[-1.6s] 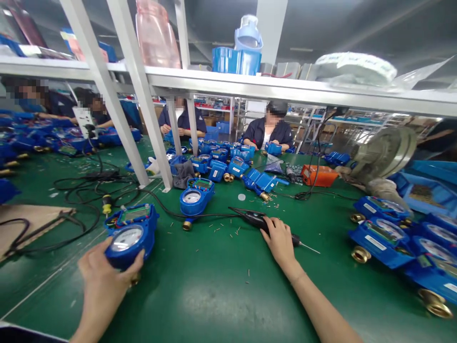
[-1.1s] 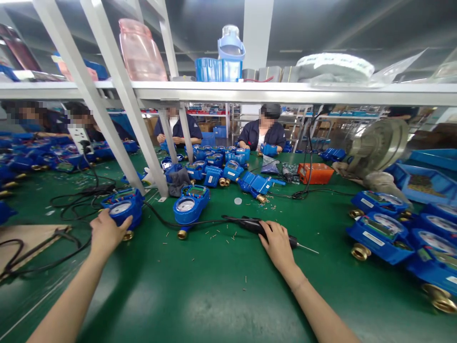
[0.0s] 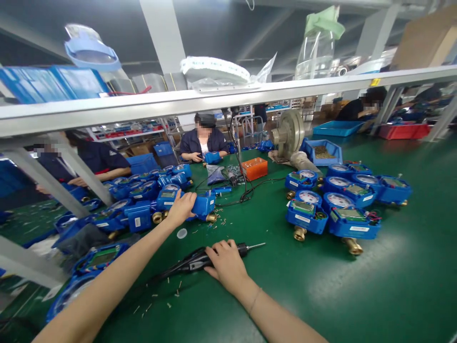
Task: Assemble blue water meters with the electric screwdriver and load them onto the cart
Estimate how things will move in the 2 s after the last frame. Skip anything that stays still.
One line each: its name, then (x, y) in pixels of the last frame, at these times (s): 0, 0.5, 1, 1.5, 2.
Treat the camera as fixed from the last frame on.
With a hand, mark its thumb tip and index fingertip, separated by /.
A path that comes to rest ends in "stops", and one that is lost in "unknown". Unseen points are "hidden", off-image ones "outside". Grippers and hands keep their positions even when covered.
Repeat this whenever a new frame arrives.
black electric screwdriver: (213, 256) (213, 256) (213, 257) (172, 258) hidden
blue water meter with clear flip cover: (196, 206) (148, 244) (128, 316) outside outside
left hand: (193, 209)/(197, 197) (132, 268)/(120, 231) unknown
right hand: (206, 269)/(206, 251) (209, 269)/(208, 251) (197, 265)/(202, 256) (131, 267)/(154, 249) unknown

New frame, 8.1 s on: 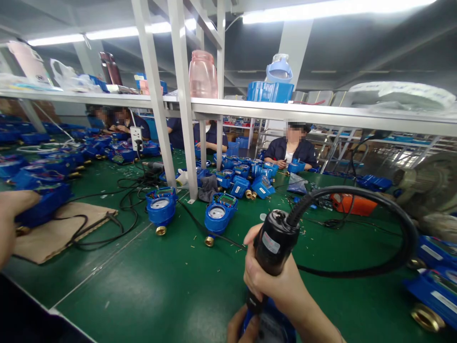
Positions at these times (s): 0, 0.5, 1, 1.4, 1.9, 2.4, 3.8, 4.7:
black electric screwdriver: (268, 259) (264, 254) (281, 253) (367, 247) (310, 290) (317, 293) (339, 267) (317, 243)
blue water meter with clear flip cover: hidden hidden (268, 339) (245, 315) (250, 324) (250, 324) (249, 318) (260, 342)
right hand: (240, 259)/(248, 244) (232, 268)/(247, 257) (245, 264)/(259, 250) (330, 238)/(340, 233) (269, 302)/(280, 280) (268, 296)/(283, 287) (302, 272)/(315, 265) (296, 236)/(308, 232)

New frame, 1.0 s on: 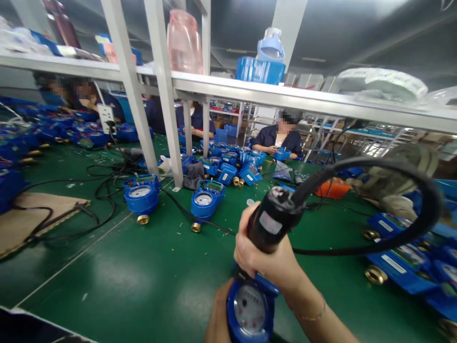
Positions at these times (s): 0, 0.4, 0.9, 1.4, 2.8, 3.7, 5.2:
black electric screwdriver: (266, 232) (346, 220) (291, 262) (297, 264) (317, 240) (299, 220) (274, 204)
blue water meter with clear flip cover: (251, 305) (231, 288) (235, 294) (236, 295) (235, 290) (244, 308) (245, 304)
left hand: (249, 323)/(229, 279) (237, 320)/(212, 280) (240, 330)/(218, 283) (240, 329)/(218, 283) (234, 323)/(219, 277) outside/(224, 291) (228, 335)/(224, 292)
right hand: (231, 244)/(245, 230) (314, 214)/(322, 209) (253, 276)/(264, 255) (252, 271)/(267, 262) (284, 247)/(296, 240) (281, 216)/(291, 211) (256, 206)/(265, 201)

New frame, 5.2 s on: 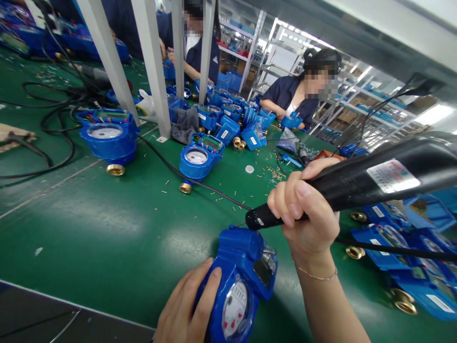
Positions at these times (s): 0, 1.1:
black electric screwdriver: (336, 188) (341, 180)
left hand: (216, 306)/(217, 271) (217, 324)/(217, 266)
right hand: (293, 185)/(313, 178) (306, 179)/(328, 172)

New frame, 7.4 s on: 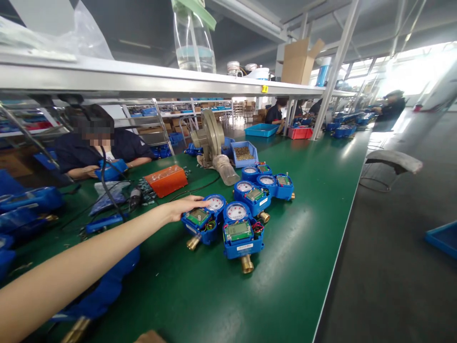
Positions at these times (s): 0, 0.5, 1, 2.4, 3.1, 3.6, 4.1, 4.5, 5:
black electric screwdriver: hidden hidden hidden outside outside outside (24, 330) hidden hidden
blue water meter with exposed display board: (204, 217) (218, 194) stops
blue water meter with exposed display board: (276, 186) (276, 186) (276, 186) (326, 276) outside hidden hidden hidden hidden
left hand: (212, 203)/(212, 202) (222, 182)/(222, 188) (210, 192)/(203, 197) (158, 266)/(161, 257) unknown

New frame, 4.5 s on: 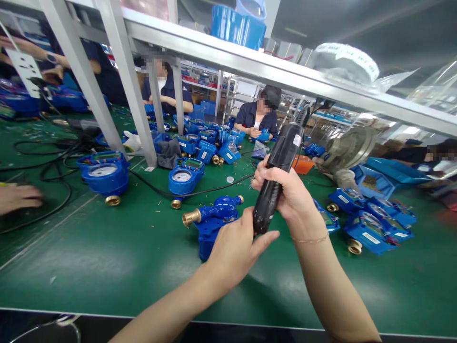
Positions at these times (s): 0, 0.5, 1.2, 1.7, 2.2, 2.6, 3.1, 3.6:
black electric screwdriver: (276, 178) (272, 161) (248, 183) (261, 197) (264, 199) (265, 201) (265, 201) (264, 194)
blue water meter with clear flip cover: (216, 228) (216, 228) (222, 234) stops
left hand: (271, 232)/(258, 218) (213, 243)/(207, 230) (214, 251)/(218, 215) (215, 251)/(223, 215) (215, 252)/(223, 218) stops
right hand: (263, 172)/(268, 165) (256, 151)/(257, 155) (235, 175)/(240, 177) (254, 184)/(258, 184) (259, 189)/(262, 188) (259, 187)/(262, 184) (260, 186)/(264, 191) (260, 186)/(264, 187)

